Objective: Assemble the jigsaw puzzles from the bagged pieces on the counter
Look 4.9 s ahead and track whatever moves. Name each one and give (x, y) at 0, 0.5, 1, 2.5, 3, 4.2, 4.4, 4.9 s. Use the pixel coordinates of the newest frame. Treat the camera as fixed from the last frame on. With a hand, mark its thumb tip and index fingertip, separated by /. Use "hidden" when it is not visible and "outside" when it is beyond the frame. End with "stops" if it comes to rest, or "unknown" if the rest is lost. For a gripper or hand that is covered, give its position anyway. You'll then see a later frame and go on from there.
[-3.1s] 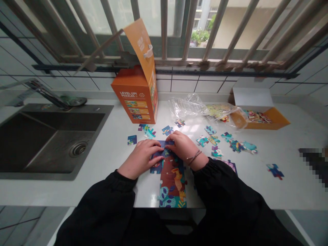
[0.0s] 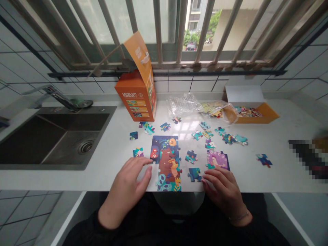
teal and navy puzzle piece: (192, 156) (192, 156) (192, 156) (195, 152) (204, 151) hidden hidden hidden
left hand: (149, 170)/(152, 163) (143, 155)/(140, 147) (143, 154)/(140, 149) (194, 159)/(192, 150) (204, 156)/(201, 148) (207, 158)/(207, 155) (206, 161)/(208, 156) (209, 164)/(209, 157)
right hand: (205, 180)/(203, 177) (204, 178)/(203, 177) (206, 177)/(205, 180) (219, 169)/(217, 163) (218, 167)/(214, 161) (213, 167)/(210, 153) (212, 168)/(209, 154) (220, 155)/(216, 149)

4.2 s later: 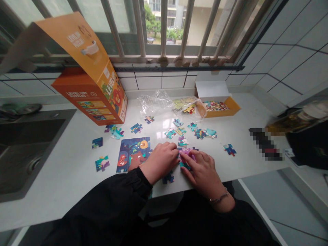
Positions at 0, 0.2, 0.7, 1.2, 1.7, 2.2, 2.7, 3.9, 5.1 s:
dark blue-green leafy puzzle piece: (168, 178) (168, 178) (169, 174) (169, 170) (169, 185) (164, 150) (157, 140) stops
teal, purple and white puzzle piece: (182, 142) (182, 142) (182, 142) (182, 141) (197, 145) (202, 148) (209, 151) stops
turquoise patterned puzzle piece: (192, 126) (192, 126) (192, 126) (192, 126) (192, 126) (192, 127) (192, 126) (180, 146) (183, 147)
left hand: (178, 159)/(179, 156) (177, 162)/(180, 157) (180, 165)/(180, 158) (177, 189)/(176, 179) (172, 205)/(178, 199) (166, 160)/(167, 162) (178, 164)/(181, 159) (190, 190)/(191, 169) (191, 189)/(191, 169)
right hand: (184, 167)/(181, 153) (183, 168)/(180, 154) (190, 153)/(187, 148) (185, 146)/(187, 141) (200, 143)/(202, 143) (192, 130)/(195, 127) (192, 129)/(193, 128) (181, 146)/(180, 144) (185, 147)/(184, 142)

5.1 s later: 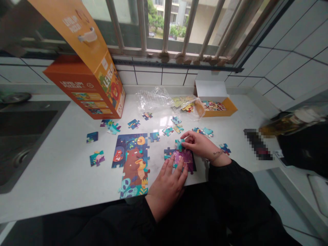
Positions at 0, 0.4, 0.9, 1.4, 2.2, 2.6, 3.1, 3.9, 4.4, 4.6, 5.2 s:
turquoise patterned puzzle piece: (180, 145) (181, 146) (178, 153) (175, 169) (173, 162) (173, 162) (171, 159) (166, 159) stops
light teal puzzle piece with white rabbit: (207, 131) (207, 131) (207, 131) (207, 131) (207, 131) (207, 131) (207, 131) (207, 131) (209, 132) (209, 131) (182, 134)
left hand: (186, 186)/(187, 166) (186, 186)/(187, 167) (187, 190)/(185, 187) (172, 173)/(171, 170) (167, 164)/(168, 161) (171, 171)/(173, 169) (175, 179)/(177, 166) (177, 186)/(180, 166) (181, 185)/(181, 165) stops
right hand: (182, 144)/(182, 140) (184, 143)/(180, 141) (179, 150)/(179, 147) (175, 176)/(179, 180) (181, 164)/(180, 163) (179, 168)/(175, 165) (185, 164)/(181, 161) (205, 153)/(208, 152) (211, 138)/(212, 131) (210, 136)/(211, 129) (184, 140)/(183, 138)

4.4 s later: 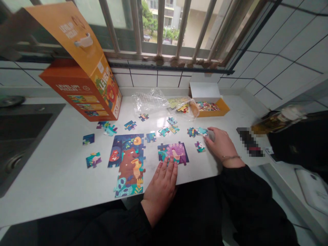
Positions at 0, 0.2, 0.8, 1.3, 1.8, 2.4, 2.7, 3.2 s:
dark teal puzzle piece with yellow marks: (192, 132) (192, 132) (193, 132) (194, 133) (182, 139) (178, 139) (190, 141) (190, 141)
light teal puzzle piece with white rabbit: (203, 131) (203, 131) (176, 134) (172, 136) stops
right hand: (206, 138)/(206, 131) (205, 135)/(205, 129) (180, 140)/(179, 138) (191, 136)/(193, 130) (179, 140)/(178, 134) (172, 138)/(177, 139) (194, 132)/(192, 135) (226, 150)/(221, 145)

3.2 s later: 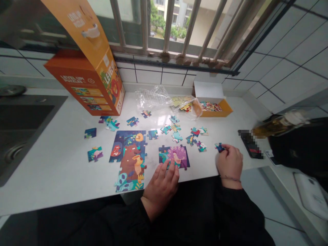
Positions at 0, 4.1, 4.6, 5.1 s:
right hand: (228, 151)/(223, 146) (204, 154)/(202, 151) (210, 151)/(208, 149) (209, 153)/(208, 150)

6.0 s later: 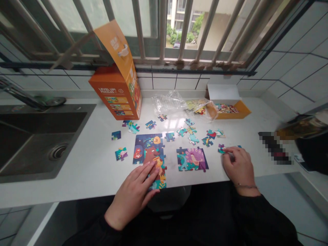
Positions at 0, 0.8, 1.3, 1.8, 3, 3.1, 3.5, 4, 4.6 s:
light teal puzzle piece with white rabbit: (193, 139) (193, 139) (193, 139) (193, 139) (194, 137) (194, 137) (192, 139) (171, 161) (169, 163)
teal puzzle piece with yellow accents: (182, 132) (181, 133) (171, 155) (166, 168) (163, 166) stops
purple assembled puzzle section: (196, 159) (196, 159) (196, 159) (196, 159) (196, 159) (196, 159) (196, 159) (196, 159) (191, 166)
left hand: (155, 188)/(159, 170) (156, 188)/(159, 169) (156, 187)/(159, 170) (157, 188)/(159, 170) (164, 185)/(170, 172) (162, 184)/(169, 171) (158, 183)/(165, 170) stops
right hand: (227, 154)/(224, 151) (187, 133)/(176, 127) (176, 152)/(173, 145) (173, 166)/(170, 163) (194, 142)/(198, 136) (194, 141)/(196, 136) (191, 141)/(194, 144) (171, 162)/(178, 165) (170, 162)/(179, 162)

